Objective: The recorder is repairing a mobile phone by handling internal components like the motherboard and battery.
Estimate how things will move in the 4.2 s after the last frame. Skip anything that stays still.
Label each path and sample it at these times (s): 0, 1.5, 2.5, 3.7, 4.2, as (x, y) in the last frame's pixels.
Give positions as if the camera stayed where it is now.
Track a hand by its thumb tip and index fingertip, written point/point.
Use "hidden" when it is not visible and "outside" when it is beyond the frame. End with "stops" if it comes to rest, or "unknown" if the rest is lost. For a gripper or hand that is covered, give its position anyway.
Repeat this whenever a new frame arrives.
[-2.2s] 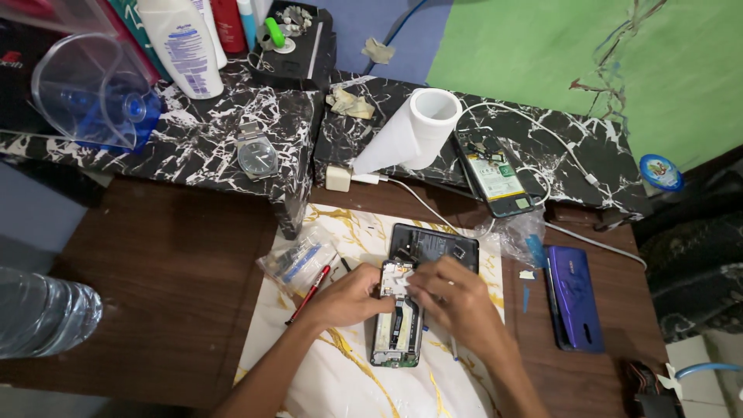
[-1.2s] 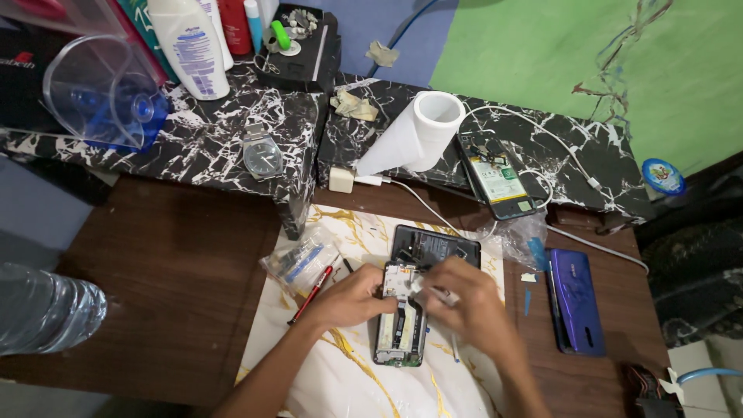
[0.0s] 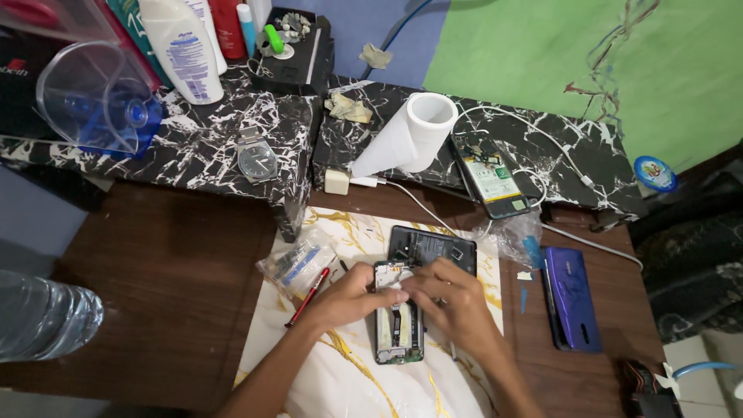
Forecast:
small wad of white tissue: (398, 284) (417, 290) (414, 292) (412, 281) (388, 285)
left hand: (404, 298)/(406, 290) (407, 293)/(408, 290) (406, 293)/(402, 292) (401, 305)/(397, 299) (392, 305)/(392, 301)
right hand: (413, 293)/(407, 283) outside (454, 324)/(450, 305) (414, 294)/(412, 282) (401, 293)/(393, 281)

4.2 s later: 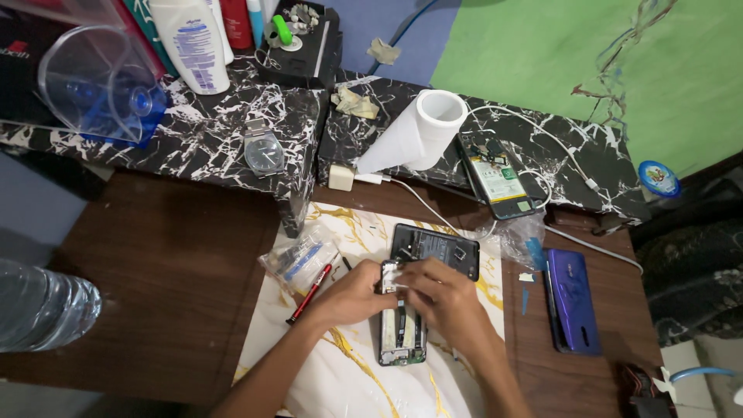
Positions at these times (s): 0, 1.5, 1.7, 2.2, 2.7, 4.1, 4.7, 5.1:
disassembled phone frame with screen: (402, 313) (404, 315) (405, 315) (403, 316) (403, 315) (403, 313) (401, 301) (395, 291)
small wad of white tissue: (395, 282) (410, 284) (404, 279) (399, 277) (414, 274) (434, 261) (428, 271) (410, 294)
left hand: (397, 302)/(397, 298) (406, 305)/(404, 296) (403, 306)/(392, 302) (401, 307)/(386, 303) (402, 306)/(408, 298) (403, 314)/(410, 294) (395, 286)/(408, 271) (385, 271)/(399, 263)
right hand: (408, 290)/(399, 278) (434, 290)/(417, 281) (419, 287)/(408, 275) (418, 282)/(408, 270) (434, 278)/(424, 268) (450, 267)/(442, 256) (445, 274)/(434, 264) (421, 302)/(406, 292)

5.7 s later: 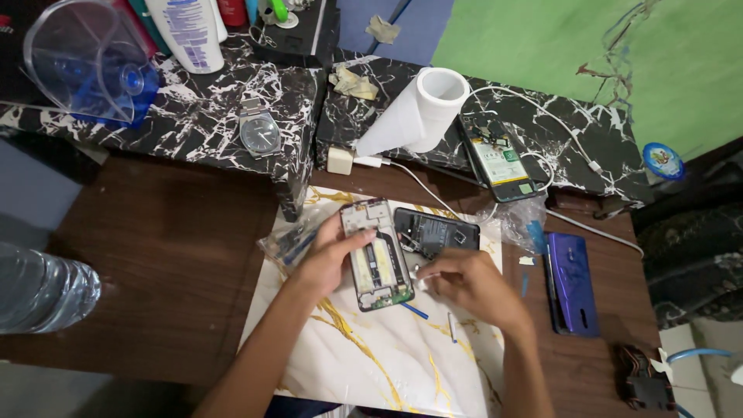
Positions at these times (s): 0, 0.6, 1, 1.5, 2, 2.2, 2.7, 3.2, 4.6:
disassembled phone frame with screen: (376, 254) (379, 274) (374, 282) (343, 259) (360, 322) (344, 334) (349, 310) (360, 326) (372, 313)
blue plastic pry tool: (413, 310) (409, 305) (405, 301) (402, 297) (423, 272) (424, 274) (438, 267) (450, 250) (407, 295)
left hand: (370, 231)/(377, 211) (380, 261)/(386, 243) (373, 266)/(384, 246) (347, 237)/(356, 218) (363, 310)/(383, 266) (356, 316)/(377, 283) (357, 293)/(358, 260) (364, 306)/(356, 272) (366, 297)/(361, 256)
right hand: (437, 282)/(420, 272) (411, 316)/(410, 302) (411, 300)/(420, 293) (401, 305)/(399, 288) (434, 286)/(429, 275) (430, 287)/(429, 278) (434, 274)/(429, 267) (446, 256)/(442, 250) (402, 304)/(395, 301)

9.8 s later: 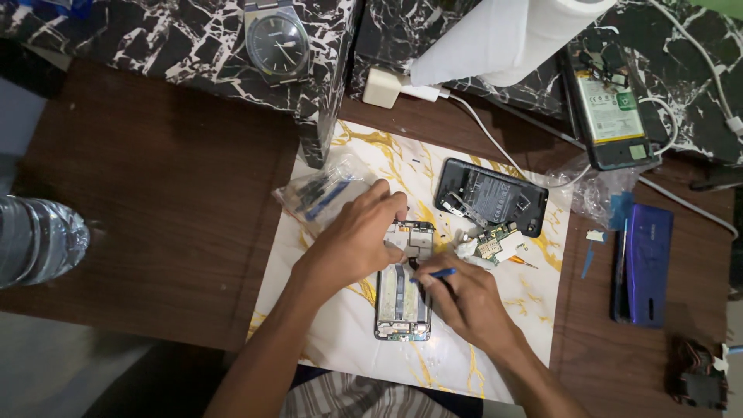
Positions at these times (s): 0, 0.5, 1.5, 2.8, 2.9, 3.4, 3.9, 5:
disassembled phone frame with screen: (404, 281) (403, 282) (404, 285) (408, 287) (407, 283) (417, 273) (413, 278) (411, 286)
blue plastic pry tool: (437, 275) (445, 272) (446, 249) hidden hidden hidden hidden (441, 251)
left hand: (400, 259)/(397, 219) (402, 259)/(397, 220) (389, 258)/(393, 223) (398, 272)/(411, 229) (398, 269)/(413, 226) (417, 273)/(415, 207) (431, 331)/(426, 220) (430, 327)/(419, 227)
right hand: (427, 278)/(423, 273) (435, 275)/(432, 273) (446, 264)/(462, 263) (430, 293)/(436, 271) (428, 292)/(433, 284) (431, 277)/(447, 284) (421, 279)/(426, 282) (423, 285)/(424, 292)

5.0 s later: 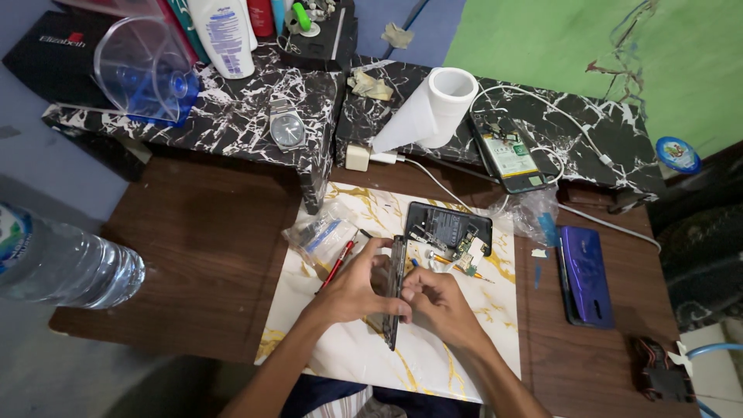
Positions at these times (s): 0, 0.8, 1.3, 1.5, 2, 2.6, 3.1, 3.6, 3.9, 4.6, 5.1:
disassembled phone frame with screen: (395, 291) (395, 294) (398, 309) (400, 309) (399, 305) (388, 314) (390, 313) (390, 314) (382, 305) (375, 299) (369, 297)
left hand: (407, 314)/(397, 245) (406, 318)/(396, 244) (402, 338)/(414, 258) (404, 342)/(415, 259) (403, 335)/(420, 262) (398, 320)/(423, 279) (406, 315)/(426, 279) (404, 312)/(426, 284) (390, 284)/(421, 308) (370, 270)/(404, 319) (359, 264)/(399, 314)
right hand: (406, 294)/(407, 299) (407, 292)/(410, 305) (417, 287)/(422, 257) (427, 285)/(425, 265) (435, 287)/(430, 275) (432, 287)/(430, 279) (435, 286)/(430, 278) (434, 286)/(429, 277) (436, 282)/(425, 266) (444, 275)/(439, 272) (437, 279)/(426, 275)

